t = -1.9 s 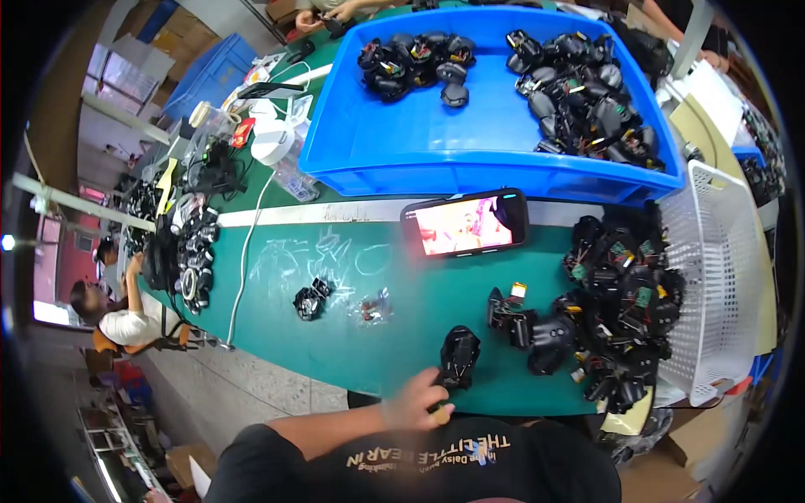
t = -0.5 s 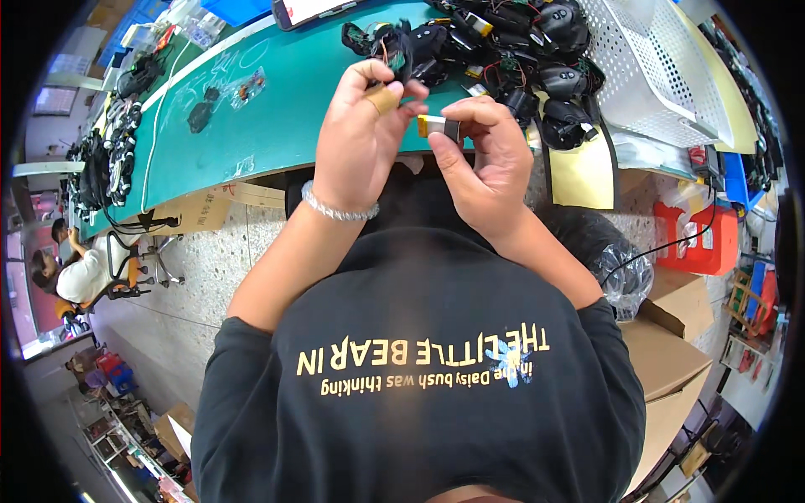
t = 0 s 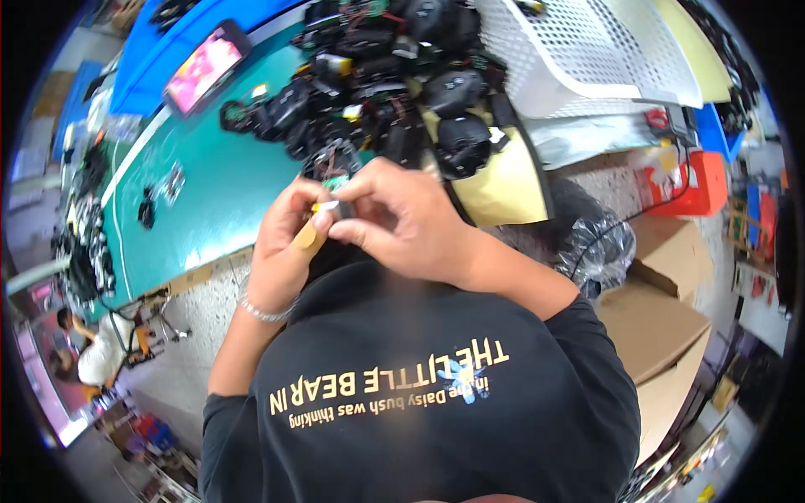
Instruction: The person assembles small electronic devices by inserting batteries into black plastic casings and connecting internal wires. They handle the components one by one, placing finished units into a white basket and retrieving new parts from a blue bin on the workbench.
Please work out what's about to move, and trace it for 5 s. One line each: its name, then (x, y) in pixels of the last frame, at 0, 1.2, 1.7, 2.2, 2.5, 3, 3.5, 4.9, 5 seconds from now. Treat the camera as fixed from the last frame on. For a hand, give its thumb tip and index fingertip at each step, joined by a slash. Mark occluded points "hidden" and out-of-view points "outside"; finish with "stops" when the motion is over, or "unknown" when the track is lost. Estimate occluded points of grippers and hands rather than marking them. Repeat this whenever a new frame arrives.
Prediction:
black plastic mouse casing with wired circuit board: (333, 163) (434, 178) (436, 116) (421, 109) (402, 141) (395, 138) (390, 163) stops
small silver battery with yellow tape: (330, 209) (415, 212) (416, 130) (408, 128) (389, 156) (358, 155) (322, 154) stops
black foam sheet with yellow backing: (497, 176) (479, 65) (540, 4) (507, 123) (506, 142) (468, 117) (477, 128) outside outside
large blue plastic bin: (189, 38) (189, 38) (189, 38) (189, 38) (189, 38) (189, 38) (189, 38) outside outside
left hand: (328, 209)/(328, 211) (409, 214)/(404, 215) (428, 134)/(426, 137) (414, 131)/(410, 135) (394, 160)/(389, 165) (354, 172)/(365, 154) outside outside outside
right hand: (342, 230)/(345, 204) (558, 28)/(549, 17) (663, 12)/outside (596, 187)/(586, 159) (559, 205)/(563, 197) (494, 166)/(523, 128) (500, 144)/(531, 126) unknown

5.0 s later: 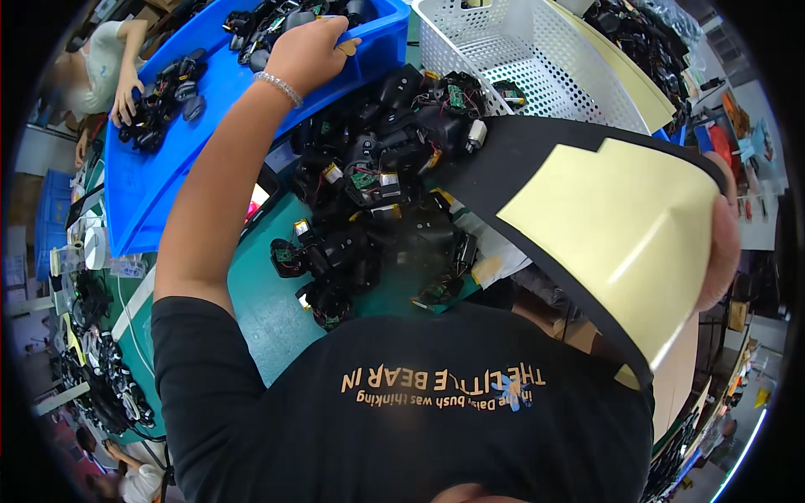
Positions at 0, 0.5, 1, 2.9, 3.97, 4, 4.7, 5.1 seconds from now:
black foam sheet with yellow backing: (585, 214) (577, 264) (524, 251) (724, 212) (572, 232) (571, 231) (570, 208) (547, 243)
small black foam strip: hidden hidden hidden hidden hidden hidden (622, 234) (570, 207)
left hand: (355, 42)/(336, 36) (358, 48)/(345, 38) (466, 273)/(500, 232) (553, 280)/(563, 236) (568, 242)/(589, 233) (568, 240)/(589, 234) (566, 246)/(570, 233) (481, 358)/(490, 327)
right hand: (723, 207)/(686, 148) (693, 316)/(678, 303) (551, 283)/(545, 272) unknown

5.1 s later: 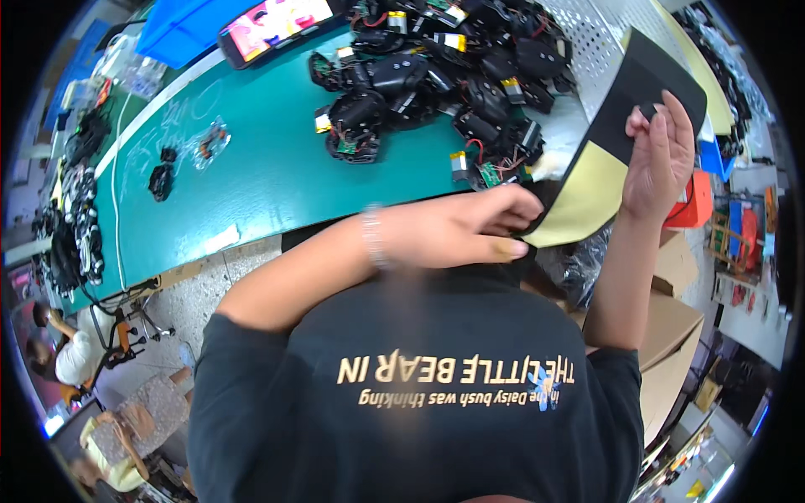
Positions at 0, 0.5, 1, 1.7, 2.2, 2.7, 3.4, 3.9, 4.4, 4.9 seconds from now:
black plastic mouse casing with wired circuit board: (506, 161) (506, 161) (506, 161) (506, 161) (494, 155) (500, 158) (501, 141) (488, 157) (489, 159) (482, 163)
small silver battery with yellow tape: (459, 165) (459, 165) (458, 160) (442, 161) (428, 145) (431, 127) (482, 83) (477, 87) (454, 85) (465, 97)
black foam sheet with yellow backing: (616, 145) (634, 160) (631, 192) (677, 143) (640, 24) (637, 71) stops
small black foam strip: (646, 112) (679, 110) hidden hidden hidden outside (503, 60) (492, 83) (481, 106) (485, 116)
left hand: (522, 248)/(535, 221) (454, 177)/(449, 143) (445, 170)/(441, 162) (452, 167)/(447, 159) (457, 157)/(449, 149) (451, 141)/(449, 135) (495, 112)/(478, 106) (484, 109)/(472, 104) (452, 111)/(447, 90) (455, 126)/(448, 96)
right hand: (659, 118)/(662, 93) (685, 117)/(696, 105) (689, 99)/(693, 95) (758, 135)/(756, 130) unknown

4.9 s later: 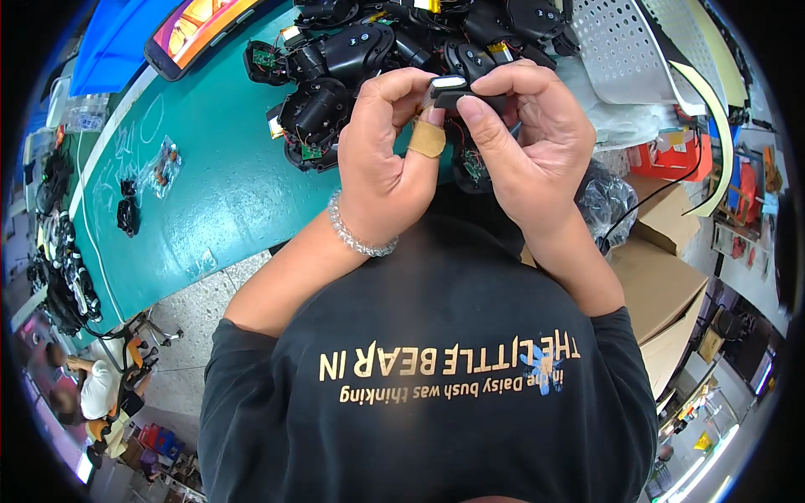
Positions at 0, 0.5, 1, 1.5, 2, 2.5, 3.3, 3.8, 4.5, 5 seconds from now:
black plastic mouse casing with wired circuit board: (475, 163) (472, 166) (477, 166) (499, 169) (472, 171) (469, 155) (465, 146) (440, 139) (430, 153) (384, 88)
small silver battery with yellow tape: (448, 84) (449, 93) (449, 96) (455, 103) (467, 113) (479, 84) (449, 83) (439, 86) (443, 58) (421, 25)
small black foam strip: (475, 101) (478, 107) (483, 106) (469, 117) (465, 124) (487, 89) (467, 87) hidden hidden (388, 48)
left hand: (438, 112)/(425, 75) (437, 119)/(426, 84) (438, 120)/(430, 86) (442, 121)/(454, 92) (453, 121)/(458, 105) (444, 114)/(444, 101) (439, 107)/(434, 107) (432, 105)/(424, 94) (465, 205)/(413, 109) (405, 131)/(341, 24)
right hand: (460, 103)/(478, 88) (459, 109)/(481, 92) (448, 116)/(484, 85) (493, 110)/(490, 104) (485, 134)/(484, 130) (472, 97)/(483, 85) (458, 93)/(453, 81) (440, 106)/(435, 96) (426, 71)/(416, 62) (412, 49)/(394, 25)

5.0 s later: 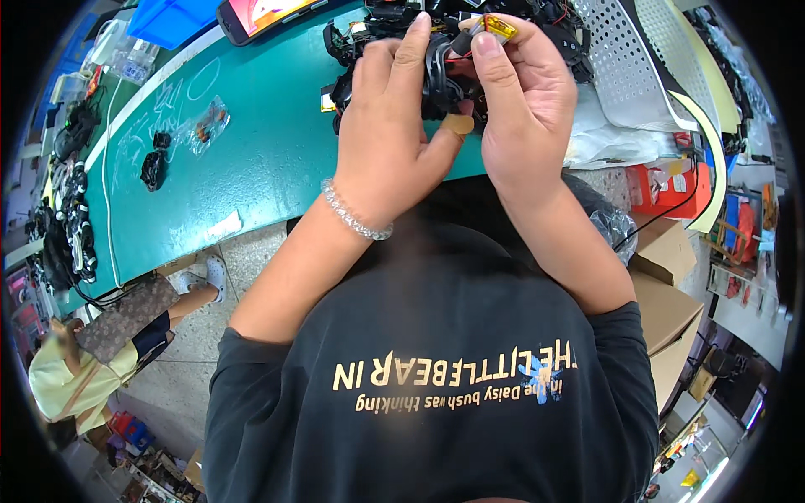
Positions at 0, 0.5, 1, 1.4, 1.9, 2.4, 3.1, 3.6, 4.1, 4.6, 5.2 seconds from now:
black plastic mouse casing with wired circuit board: (445, 78) (404, 89) (404, 89) (422, 108) (429, 120) (433, 130) (448, 143) (425, 82) (292, 57) (289, 101) (294, 99)
small silver battery with yellow tape: (491, 30) (402, 48) (420, 91) (435, 80) (429, 86) (422, 82) (433, 100) (406, 42) (266, 44) hidden hidden
small black foam strip: (465, 41) (465, 56) (464, 70) (463, 82) (447, 87) hidden hidden hidden hidden hidden hidden
left hand: (452, 120)/(422, 22) (425, 104)/(406, 38) (404, 98)/(396, 49) (410, 109)/(403, 60) (422, 118)/(415, 71) (415, 119)/(422, 84) (420, 130)/(440, 106) (390, 83)/(396, 40) (264, 67)/(289, 37) (262, 109)/(297, 72) (266, 103)/(295, 74)
right hand: (483, 45)/(471, 27) (395, 63)/(390, 42) (419, 102)/(422, 81) (439, 92)/(451, 72) (435, 94)/(438, 76) (442, 83)/(451, 74) (453, 110)/(472, 105) (427, 41)/outside outside outside outside

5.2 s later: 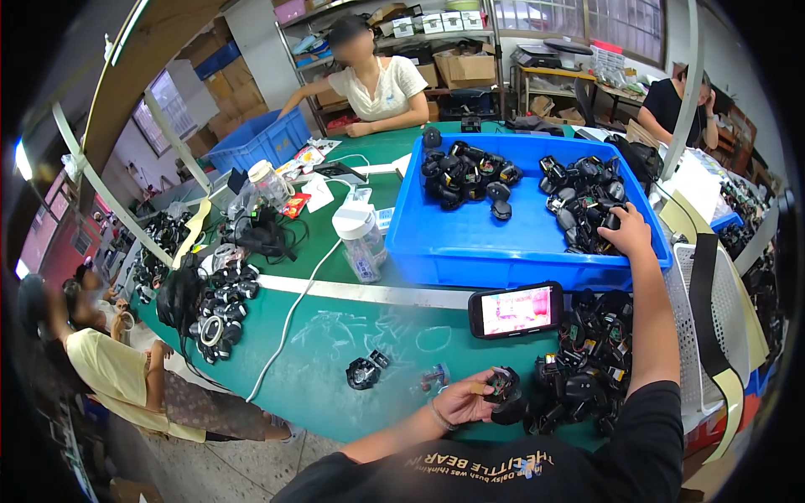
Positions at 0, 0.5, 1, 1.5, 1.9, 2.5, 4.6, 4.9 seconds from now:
black plastic mouse casing with wired circuit board: (506, 394) (503, 381) (566, 442) (621, 423) (663, 398) (641, 395) (471, 411) (465, 404)
small silver battery with yellow tape: hidden (482, 373) (556, 445) (616, 425) (645, 386) (633, 367) (455, 393) (442, 389)
black foam sheet with yellow backing: (707, 340) (707, 340) (707, 340) (707, 340) (707, 340) (713, 339) (690, 321) (690, 321)
small black foam strip: hidden (495, 373) (575, 448) (636, 423) (664, 385) (652, 366) hidden hidden
left hand: (489, 390)/(509, 373) (488, 388)/(486, 357) (558, 458)/(566, 425) (622, 442)/(634, 408) (664, 399)/(661, 364) (651, 380)/(650, 355) (452, 414)/(443, 395) (411, 387)/(416, 356)
right hand: (602, 233)/(615, 209) (543, 334)/(536, 305) (564, 464)/(577, 439) (634, 438)/(646, 422) (684, 410)/(692, 378) (697, 331)/(690, 319) unknown

